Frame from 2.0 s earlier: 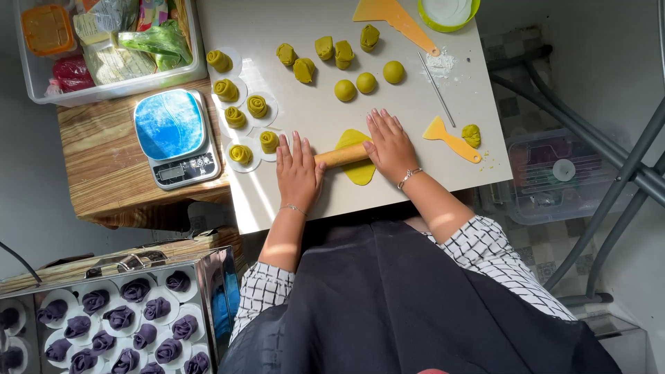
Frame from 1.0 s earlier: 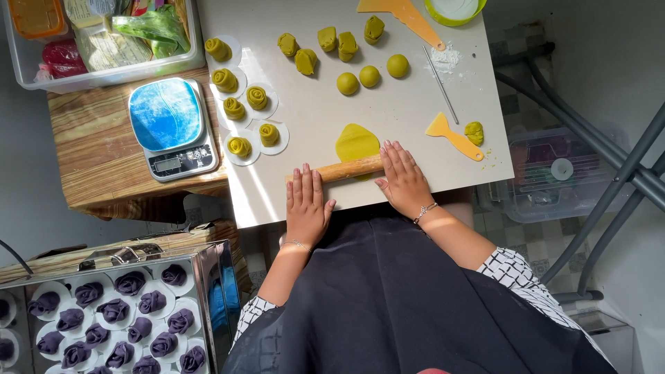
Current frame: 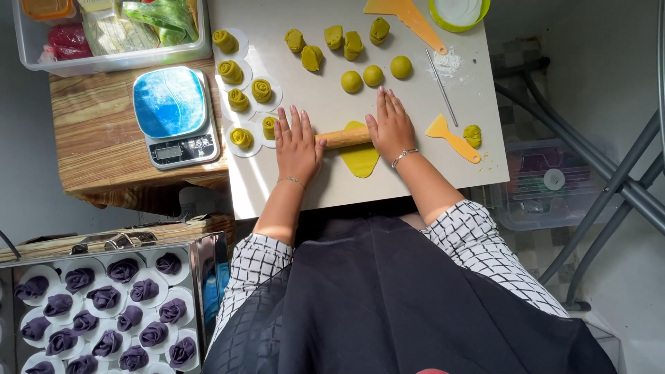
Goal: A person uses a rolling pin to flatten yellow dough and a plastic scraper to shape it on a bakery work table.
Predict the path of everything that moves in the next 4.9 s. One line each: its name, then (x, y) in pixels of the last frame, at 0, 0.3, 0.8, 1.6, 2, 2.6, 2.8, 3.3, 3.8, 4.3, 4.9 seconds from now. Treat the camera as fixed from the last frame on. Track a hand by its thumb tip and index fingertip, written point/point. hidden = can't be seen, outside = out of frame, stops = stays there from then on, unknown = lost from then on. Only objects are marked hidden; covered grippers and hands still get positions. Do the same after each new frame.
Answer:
wooden rolling pin: (344, 138) (344, 151) (340, 129) (342, 129) (343, 154) (342, 152) (342, 147) (341, 145) (338, 127) (347, 156) (352, 168)
left hand: (326, 139)/(304, 113) (329, 169)/(310, 141) (321, 124)/(298, 100) (319, 125)/(298, 104) (328, 181)/(312, 153) (330, 182)/(309, 153) (329, 172)/(307, 144) (329, 173)/(310, 144) (322, 132)/(299, 109) (323, 177)/(313, 155) (335, 177)/(319, 150)
right hand: (367, 116)/(378, 93) (370, 141)/(377, 118) (360, 98)/(372, 73) (360, 97)/(374, 70) (371, 151)/(379, 124) (371, 152)/(377, 124) (369, 140)/(376, 113) (369, 135)/(375, 109) (357, 97)/(368, 66) (373, 168)/(379, 136) (374, 167)/(379, 137)

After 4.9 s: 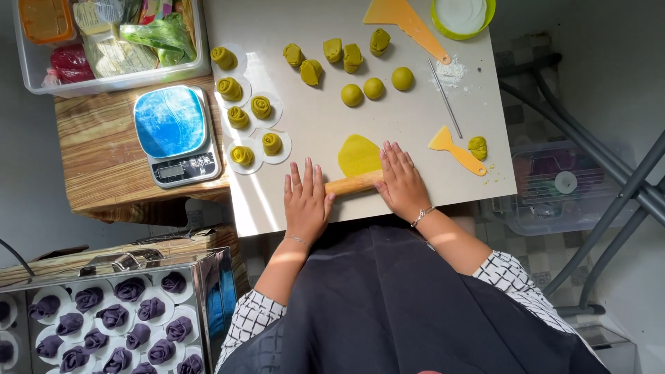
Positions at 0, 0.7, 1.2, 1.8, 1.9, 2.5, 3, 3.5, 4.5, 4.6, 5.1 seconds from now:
wooden rolling pin: (352, 184) (350, 180) (342, 157) (349, 168) (345, 160) (349, 168) (350, 188) (347, 158) (351, 180) (351, 181) (346, 160)
left hand: (335, 194)/(318, 167) (333, 188)/(315, 162) (320, 137)/(296, 114) (330, 162)/(306, 139) (327, 146)/(303, 125) (331, 172)/(310, 145) (339, 211)/(320, 183) (328, 153)/(307, 129) (337, 206)/(315, 176) (339, 206)/(316, 177) (327, 163)/(309, 138)
right hand: (375, 183)/(380, 152) (374, 180)/(380, 151) (363, 128)/(374, 97) (366, 157)/(379, 124) (362, 136)/(376, 104) (371, 163)/(381, 133) (377, 208)/(384, 174) (368, 141)/(376, 115) (376, 189)/(386, 158) (376, 190)/(386, 158) (368, 141)/(375, 115)

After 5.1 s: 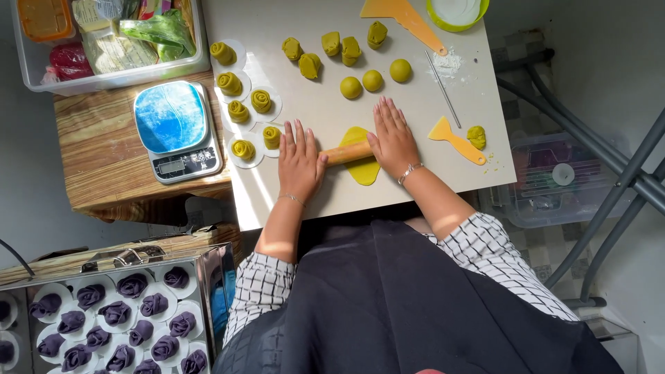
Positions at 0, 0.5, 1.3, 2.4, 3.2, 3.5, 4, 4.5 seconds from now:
wooden rolling pin: (346, 154) (345, 149) (380, 148) (411, 131) stops
small orange plastic scraper: (455, 140) (455, 140) (455, 140) (455, 140) (455, 141) (464, 148) (451, 162) (409, 188)
left hand: (328, 155)/(310, 132) (327, 145)/(305, 127) (309, 189)/(332, 173) (353, 185)/(347, 160) (321, 183)/(341, 168) (321, 186)/(337, 167) (341, 186)/(344, 167) (347, 184)/(346, 161)
right hand: (368, 133)/(374, 108) (362, 122)/(370, 94) (412, 173)/(421, 154) (484, 167)/(494, 161) (463, 160)/(480, 159) (469, 162)/(480, 167) (471, 177)/(473, 168) (425, 195)/(425, 190)

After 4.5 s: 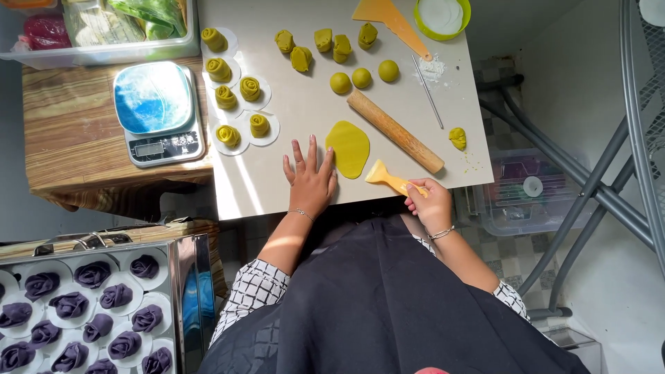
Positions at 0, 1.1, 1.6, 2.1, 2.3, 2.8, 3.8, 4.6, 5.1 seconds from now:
small orange plastic scraper: (394, 181) (385, 142) (387, 140) (387, 141) (388, 140) (388, 132) (364, 115) (427, 98) (415, 109)
left hand: (333, 174)/(333, 150) (332, 170)/(331, 149) (329, 188)/(323, 171) unknown
right hand: (410, 187)/(409, 183) (404, 136)/(401, 131) (400, 134)/(400, 122) (404, 133)/(402, 128) (404, 133)/(401, 127) (402, 118)/(401, 116) (368, 99)/(369, 98) (442, 97)/(449, 90) (344, 153)/(340, 133)

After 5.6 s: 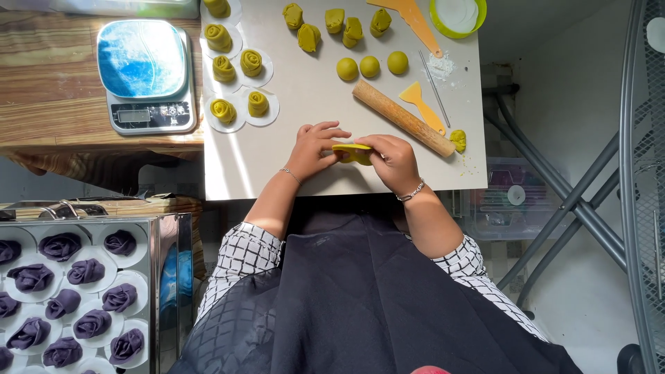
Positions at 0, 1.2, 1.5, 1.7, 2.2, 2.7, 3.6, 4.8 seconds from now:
wooden rolling pin: (403, 119) (403, 119) (403, 119) (401, 120) (357, 147) (353, 150) stops
left hand: (345, 154)/(349, 148) (345, 153)/(342, 133) (337, 160)/(325, 138) (323, 158)/(315, 138) (326, 165)/(313, 139) (332, 137)/(313, 107) (336, 140)/(318, 112) (335, 152)/(320, 124)
right hand: (364, 146)/(356, 143) (356, 152)/(363, 128) (385, 140)/(389, 123) (407, 133)/(419, 118) (369, 154)/(373, 137) (381, 135)/(389, 114) (374, 126)/(382, 101) (379, 137)/(386, 115)

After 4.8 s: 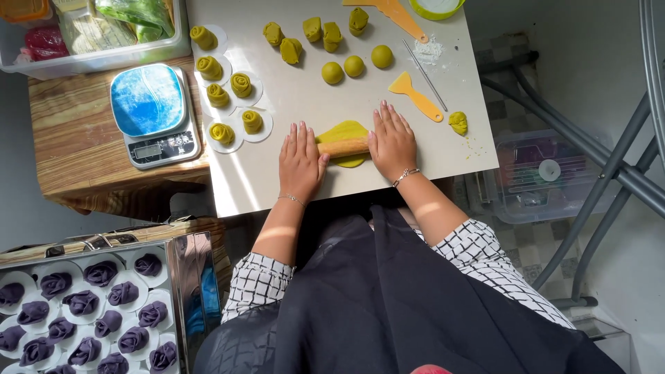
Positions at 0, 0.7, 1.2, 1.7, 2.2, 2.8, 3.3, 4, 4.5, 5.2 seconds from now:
wooden rolling pin: (345, 148) (347, 161) (344, 131) (346, 159) stops
left hand: (328, 154)/(311, 130) (334, 183)/(314, 154) (324, 119)/(306, 97) (334, 185)/(317, 156) (333, 174)/(314, 146) (328, 169)/(312, 143) (316, 166)/(319, 151) stops
right hand: (370, 132)/(374, 109) (376, 154)/(378, 132) (366, 95)/(377, 70) (375, 161)/(380, 133) (372, 151)/(378, 125) (374, 153)/(376, 127) (377, 151)/(373, 139) (370, 155)/(366, 144) (369, 153)/(364, 143) (371, 157)/(364, 148)

